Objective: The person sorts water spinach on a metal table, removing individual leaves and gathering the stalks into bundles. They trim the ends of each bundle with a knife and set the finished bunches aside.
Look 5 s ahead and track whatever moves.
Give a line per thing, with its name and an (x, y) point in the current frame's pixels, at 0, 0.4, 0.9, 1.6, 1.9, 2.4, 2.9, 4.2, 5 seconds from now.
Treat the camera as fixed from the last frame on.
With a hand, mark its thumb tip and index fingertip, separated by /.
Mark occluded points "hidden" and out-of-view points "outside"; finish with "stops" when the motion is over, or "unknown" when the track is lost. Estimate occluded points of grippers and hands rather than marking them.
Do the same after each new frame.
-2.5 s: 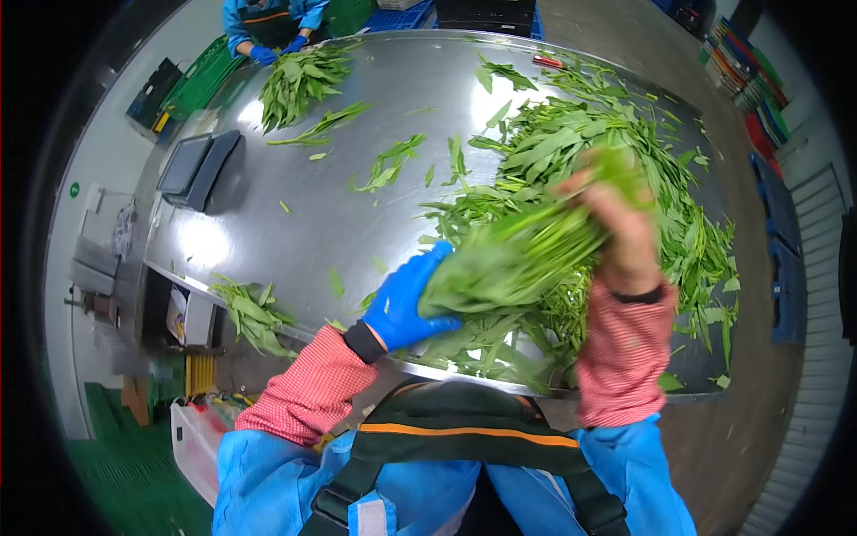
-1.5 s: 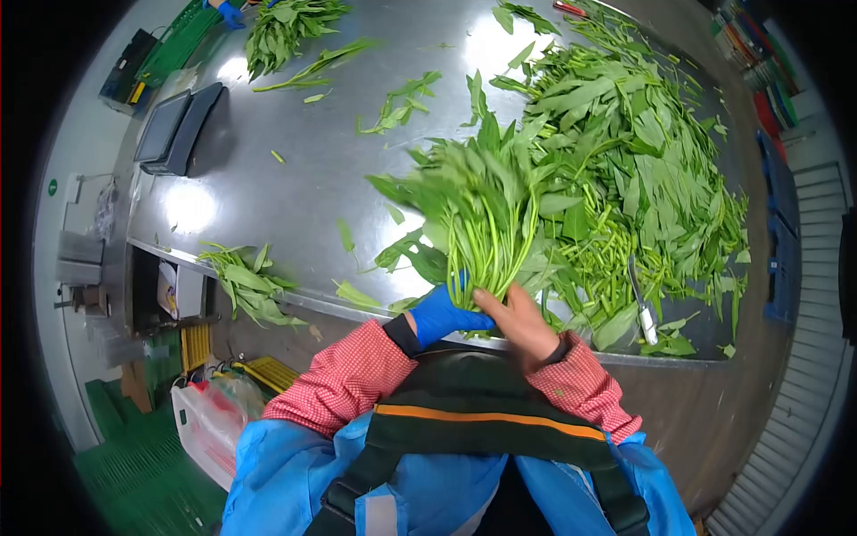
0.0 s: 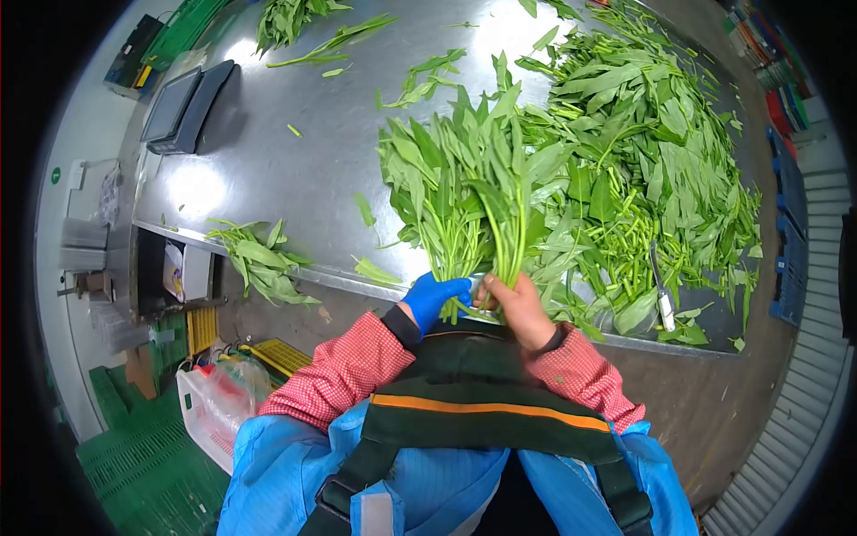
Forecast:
large water spinach bunch: (469, 208) (404, 176) (454, 226) (466, 226) (444, 229) (442, 227) (459, 228) (461, 228) (436, 225)
left hand: (467, 278)/(472, 282) (435, 257)/(441, 265) (443, 283)/(467, 289) (420, 286)/(431, 278) (405, 271)/(428, 276) (425, 282)/(446, 285) (440, 294)/(449, 296) (456, 297)/(466, 298) (427, 274)/(442, 274)
right hand: (487, 279)/(483, 279) (569, 250)/(561, 252) (465, 280)/(469, 290) (486, 293)/(483, 297) (514, 302)/(527, 302) (452, 310)/(461, 310) (439, 342)/(441, 341) (566, 322)/(545, 317) (455, 290)/(469, 293)

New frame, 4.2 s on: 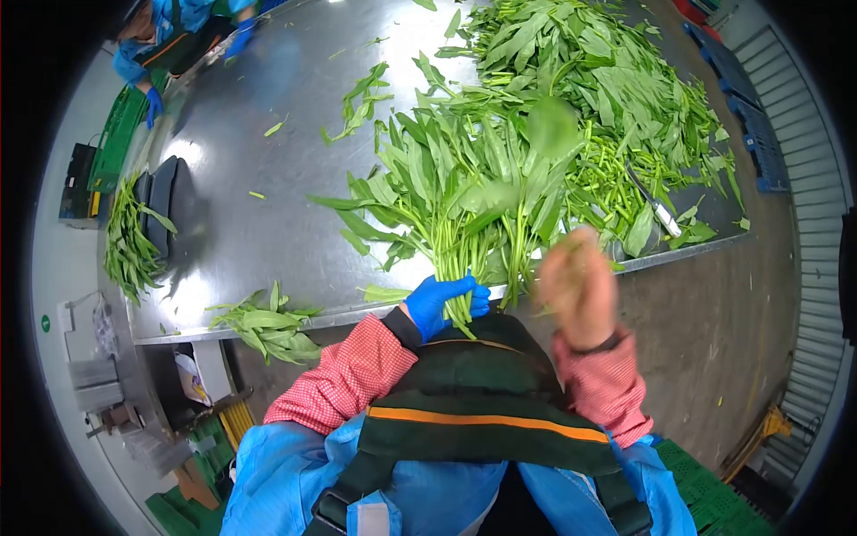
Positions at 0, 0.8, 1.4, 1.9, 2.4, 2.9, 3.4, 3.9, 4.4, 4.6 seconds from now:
large water spinach bunch: (449, 214) (424, 219) (427, 218) (435, 221) (439, 222) (469, 216) (469, 209) (473, 210) (474, 213) (440, 187)
left hand: (470, 279)/(479, 278) (435, 267)/(448, 264) (451, 293)/(456, 276) (456, 296)/(462, 282) (461, 300)/(465, 278) (499, 283)/(505, 266) (489, 287)/(495, 272) (498, 291)/(509, 279) (498, 278)/(502, 263) (469, 248)/(468, 218)
right hand: (583, 246)/(563, 251) (466, 276)/(480, 274) (454, 277)/(471, 279) (465, 294)/(476, 292) (547, 240)/(560, 246) (522, 252)/(527, 263) (495, 292)/(502, 283) (506, 298)/(507, 302) (508, 283)/(529, 273) (574, 230)/(573, 232)

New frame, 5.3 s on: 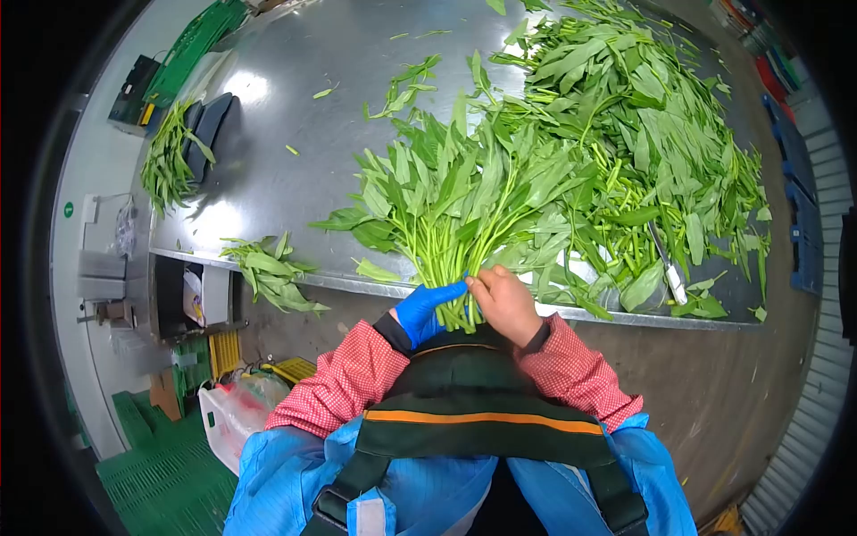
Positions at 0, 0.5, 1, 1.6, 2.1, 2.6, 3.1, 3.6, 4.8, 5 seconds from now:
large water spinach bunch: (449, 217) (452, 221) (452, 220) (434, 149) (305, 100) (288, 128) (316, 126) (378, 163) (283, 105) (306, 107)
small water spinach bunch: (270, 271) (270, 271) (270, 271) (270, 271) (270, 271) (270, 271) (270, 271) (270, 271) (288, 270) (276, 213)
left hand: (461, 286)/(472, 278) (478, 306)/(483, 281) (481, 308)/(484, 287) (374, 237)/(383, 215) (282, 196)/(276, 178) (273, 183)/(269, 168) (278, 172)/(281, 155) (264, 204)/(285, 187) (232, 227)/(233, 222) (213, 195)/(212, 185)
right hand: (472, 282)/(482, 289) (475, 282)/(491, 285) (526, 275)/(527, 271) (500, 270)/(491, 264) (435, 290)/(438, 285) (294, 250)/(296, 238) (223, 176)/(220, 162) (271, 177)/(240, 150) (234, 128)/(227, 107) (297, 137)/(300, 123)

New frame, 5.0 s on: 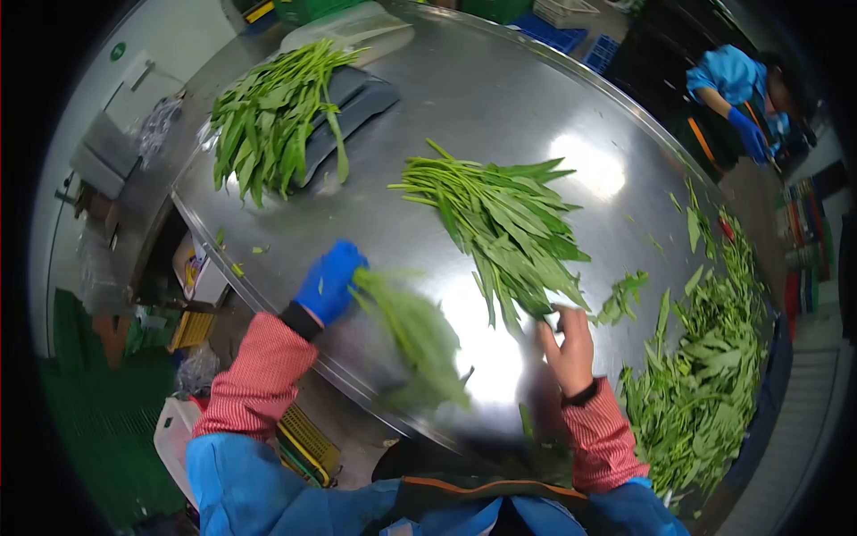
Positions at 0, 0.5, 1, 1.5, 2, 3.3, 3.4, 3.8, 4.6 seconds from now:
small water spinach bunch: (412, 332) (553, 200) (559, 227) hidden hidden hidden hidden hidden hidden
thick-stemmed water spinach bunch: hidden hidden hidden hidden (761, 357) (714, 447) (713, 448) (717, 464) (714, 466)
left hand: (355, 279)/(362, 266) (466, 152)/(482, 141) (462, 197)/(477, 162) (611, 403)/(622, 380) (755, 351)/(754, 333) (728, 429)/(723, 427) (727, 430)/(722, 428) (736, 443)/(731, 441) (725, 453)/(725, 450)
right hand: (545, 328)/(557, 312) (541, 432)/(548, 425) (574, 441)/(582, 438) (665, 466)/(669, 464) (672, 485)/(674, 482) (735, 431)/(730, 433) (733, 431)/(729, 433) (740, 445)/(745, 443) (720, 446)/(716, 445)

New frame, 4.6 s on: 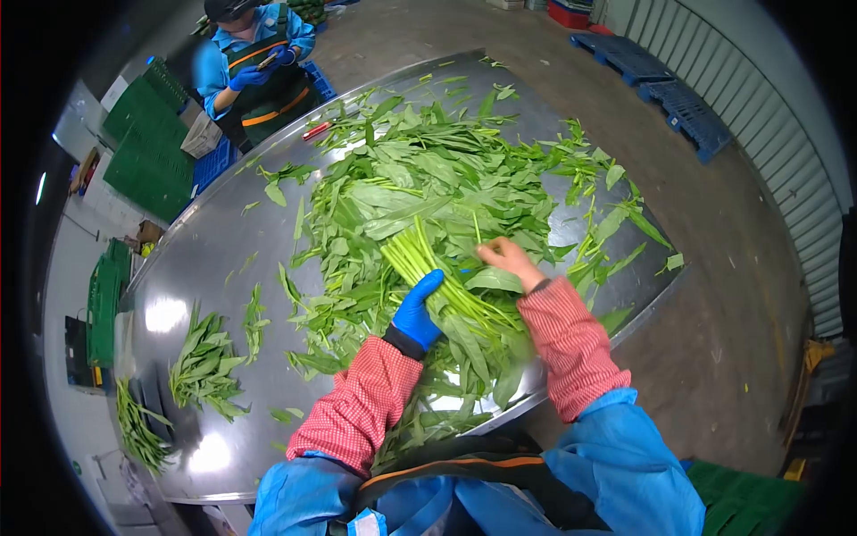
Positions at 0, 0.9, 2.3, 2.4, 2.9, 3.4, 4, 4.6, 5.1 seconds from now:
thick-stemmed water spinach bunch: (455, 297) (299, 322) (235, 339) (252, 333) (309, 358) (336, 369) (328, 372) (279, 370) (335, 358)
curved knife with metal handle: (524, 343) (524, 343) (391, 273) (360, 278) (430, 326) (450, 359) (455, 384) (450, 413) (450, 413)
left hand: (435, 275)/(446, 266) (305, 341)/(292, 316) (252, 356)/(241, 334) (266, 354)/(258, 330) (324, 362)/(313, 334) (401, 367)/(390, 354) (398, 365)/(385, 348) (235, 326)/(256, 310) (384, 411)/(328, 364)
right hand: (484, 248)/(491, 249) (514, 248)/(523, 222) (367, 292)/(372, 285) (355, 294)/(362, 290) (422, 323)/(424, 310) (460, 378)/(457, 362) (473, 394)/(475, 383) (302, 410)/(306, 336) (339, 379)/(335, 353)

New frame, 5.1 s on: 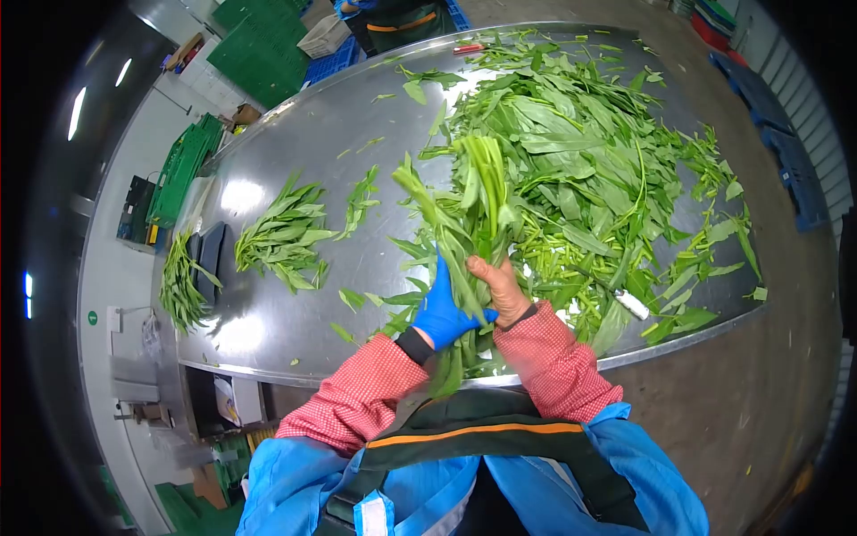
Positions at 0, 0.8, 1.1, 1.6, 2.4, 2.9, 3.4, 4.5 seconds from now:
thick-stemmed water spinach bunch: (466, 241) (430, 254) (403, 257) (405, 270) (415, 272) (417, 277) (418, 277) (404, 278)
left hand: (491, 314)/(449, 249) (386, 297)/(395, 266) (353, 301)/(360, 266) (364, 310)/(363, 267) (371, 311)/(368, 272) (367, 315)/(373, 274) (360, 306)/(379, 272) (362, 288)/(368, 280)
right hand: (471, 259)/(467, 236) (465, 271)/(489, 241) (559, 213)/(555, 214) (517, 225)/(534, 209) (547, 230)/(547, 231) (571, 216)/(560, 221) (536, 220)/(532, 226) (573, 242)/(561, 248)

